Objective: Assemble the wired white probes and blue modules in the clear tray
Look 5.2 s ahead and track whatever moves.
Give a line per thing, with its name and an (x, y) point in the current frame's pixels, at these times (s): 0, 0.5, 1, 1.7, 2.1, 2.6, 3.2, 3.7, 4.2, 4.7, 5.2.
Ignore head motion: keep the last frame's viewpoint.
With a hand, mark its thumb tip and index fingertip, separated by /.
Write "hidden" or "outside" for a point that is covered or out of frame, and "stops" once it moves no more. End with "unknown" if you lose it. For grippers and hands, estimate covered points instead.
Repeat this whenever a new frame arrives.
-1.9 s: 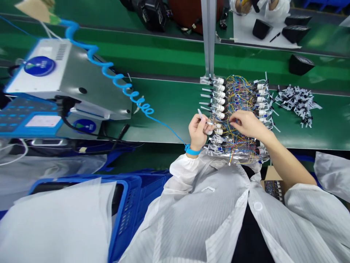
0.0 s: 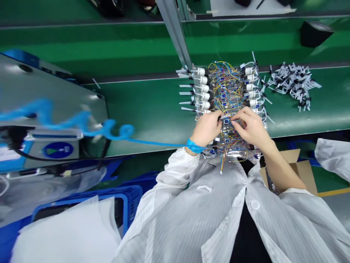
white probe with yellow wires and blue module: (220, 119) (209, 119) (200, 124) (204, 124) (205, 126) (207, 130) (210, 131) (208, 133) (209, 134) (215, 135) (213, 133)
left hand: (220, 123)/(223, 121) (210, 123)/(212, 120) (212, 126)/(209, 121) (210, 123)/(215, 119) (210, 124)/(215, 122) (216, 130)/(219, 126) (218, 131)/(221, 125) (214, 133)/(218, 127) (215, 135)/(220, 131) (219, 137)/(224, 134) (220, 134)/(224, 131)
right hand: (234, 122)/(231, 122) (225, 127)/(221, 129) (215, 124)/(211, 122) (234, 128)/(231, 130) (230, 119)/(232, 121) (231, 115)/(234, 115) (230, 117)/(234, 117) stops

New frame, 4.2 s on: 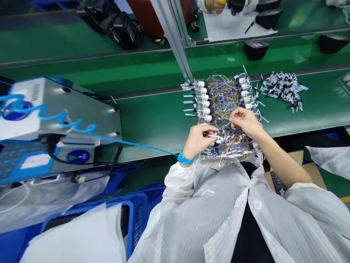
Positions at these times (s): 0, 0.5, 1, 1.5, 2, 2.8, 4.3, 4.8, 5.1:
white probe with yellow wires and blue module: (210, 134) (215, 136) (213, 133) (215, 132) (219, 132) (212, 125) (192, 135) (199, 128) (205, 132)
left hand: (215, 135)/(219, 131) (219, 137)/(223, 134) (219, 134)/(222, 130) (221, 133)/(222, 132) (222, 134)/(225, 132) (222, 122)/(222, 124) (178, 120)/(186, 126) (200, 118)/(203, 125) (207, 132)/(208, 130)
right hand: (227, 119)/(232, 117) (225, 119)/(230, 119) (227, 118)/(231, 118) (226, 118)/(231, 119) (226, 119)/(231, 118) (222, 113)/(222, 113) (249, 94)/(246, 97) (221, 118)/(221, 117) (218, 124)/(216, 126)

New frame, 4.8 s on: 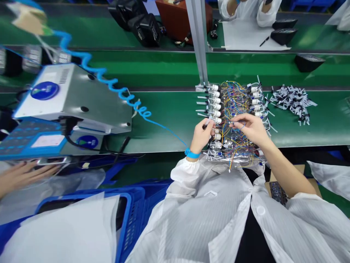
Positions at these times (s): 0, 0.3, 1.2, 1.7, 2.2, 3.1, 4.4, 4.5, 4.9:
white probe with yellow wires and blue module: (211, 129) (214, 134) (222, 136) (219, 134) (203, 134) hidden (150, 127) (148, 127) (147, 122)
white probe with yellow and red wires and blue module: hidden hidden hidden hidden hidden (191, 110) (181, 120) (179, 119) (187, 117)
left hand: (213, 121)/(214, 127) (217, 134)/(218, 133) (225, 138)/(228, 131) (226, 134)/(226, 126) (201, 111)/(203, 116) unknown
right hand: (234, 123)/(233, 121) (229, 128)/(227, 130) (230, 127)/(227, 129) (229, 127)/(226, 129) (223, 123)/(227, 122) (237, 57)/(238, 63) (189, 131)/(184, 125) (186, 127)/(184, 125) (187, 120)/(184, 119)

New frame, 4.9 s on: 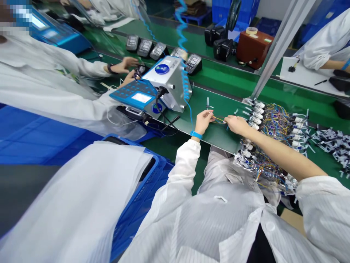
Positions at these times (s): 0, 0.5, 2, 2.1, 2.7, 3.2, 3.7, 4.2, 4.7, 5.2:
white probe with yellow wires and blue module: (209, 112) (219, 114) (215, 106) (221, 101) (209, 100) (207, 111) (204, 115) stops
white probe with yellow and red wires and blue module: (230, 121) (214, 110) (233, 75) (227, 72) (255, 102) (264, 108) (255, 135) (246, 138) (247, 140) (249, 145)
left hand: (214, 112)/(213, 111) (225, 79)/(222, 76) (214, 50)/(209, 51) (209, 47)/(206, 49) (201, 37)/(197, 40) (213, 81)/(209, 76) (253, 139)/(250, 138) (253, 144)/(251, 142) (252, 138)/(253, 153) (265, 160)/(261, 152)
right hand: (229, 123)/(225, 121) (232, 97)/(230, 94) (267, 84)/(285, 87) (273, 81)/(292, 85) (283, 71)/(306, 80) (293, 68)/(322, 76) (290, 106)/(313, 107) (349, 132)/(311, 133) (267, 162)/(264, 163) (260, 162)/(259, 163)

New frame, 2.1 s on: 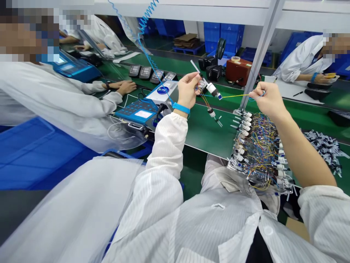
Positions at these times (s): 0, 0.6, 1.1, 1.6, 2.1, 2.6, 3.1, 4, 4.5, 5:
white probe with yellow wires and blue module: (212, 113) (202, 112) (201, 122) (198, 125) stops
white probe with yellow and red wires and blue module: (213, 90) (237, 111) (243, 114) (240, 136) (232, 139) (234, 141) (236, 146) (230, 144) stops
left hand: (199, 73)/(197, 75) (192, 67)/(190, 69) (204, 97)/(201, 93) (240, 141)/(239, 141) (239, 145)/(238, 144) (237, 139)/(240, 153) (250, 157)/(248, 152) (246, 154)/(239, 145) (247, 154)/(238, 146) (248, 157)/(242, 147)
right hand: (248, 94)/(261, 96) (252, 87)/(269, 92) (258, 85)/(278, 89) (259, 111)/(275, 110) (301, 126)/(281, 130) (252, 159)/(251, 161) (246, 160)/(246, 161) (249, 158)/(247, 158) (250, 157)/(250, 158) (250, 159)/(249, 160)

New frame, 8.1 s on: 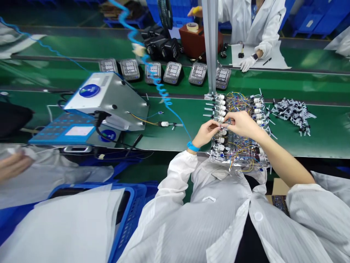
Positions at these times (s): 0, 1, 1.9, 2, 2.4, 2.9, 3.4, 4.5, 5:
white probe with yellow wires and blue module: (164, 124) (169, 122) (140, 153) (143, 155) (144, 150) (222, 151) (229, 164) (235, 168) (235, 168)
left hand: (220, 128)/(220, 127) (180, 122)/(180, 122) (129, 136)/(133, 139) (135, 141)/(139, 141) (165, 141)/(167, 142) (222, 157)/(224, 156) (228, 170)/(230, 169) (234, 172)/(235, 170) (233, 172)/(233, 172)
right hand: (223, 125)/(223, 124) (234, 135)/(231, 133) (169, 132)/(162, 130) (166, 131)/(164, 131) (183, 119)/(183, 119) (225, 157)/(226, 155) (233, 168)/(231, 170) (237, 172)/(236, 175) (237, 172)/(236, 175)

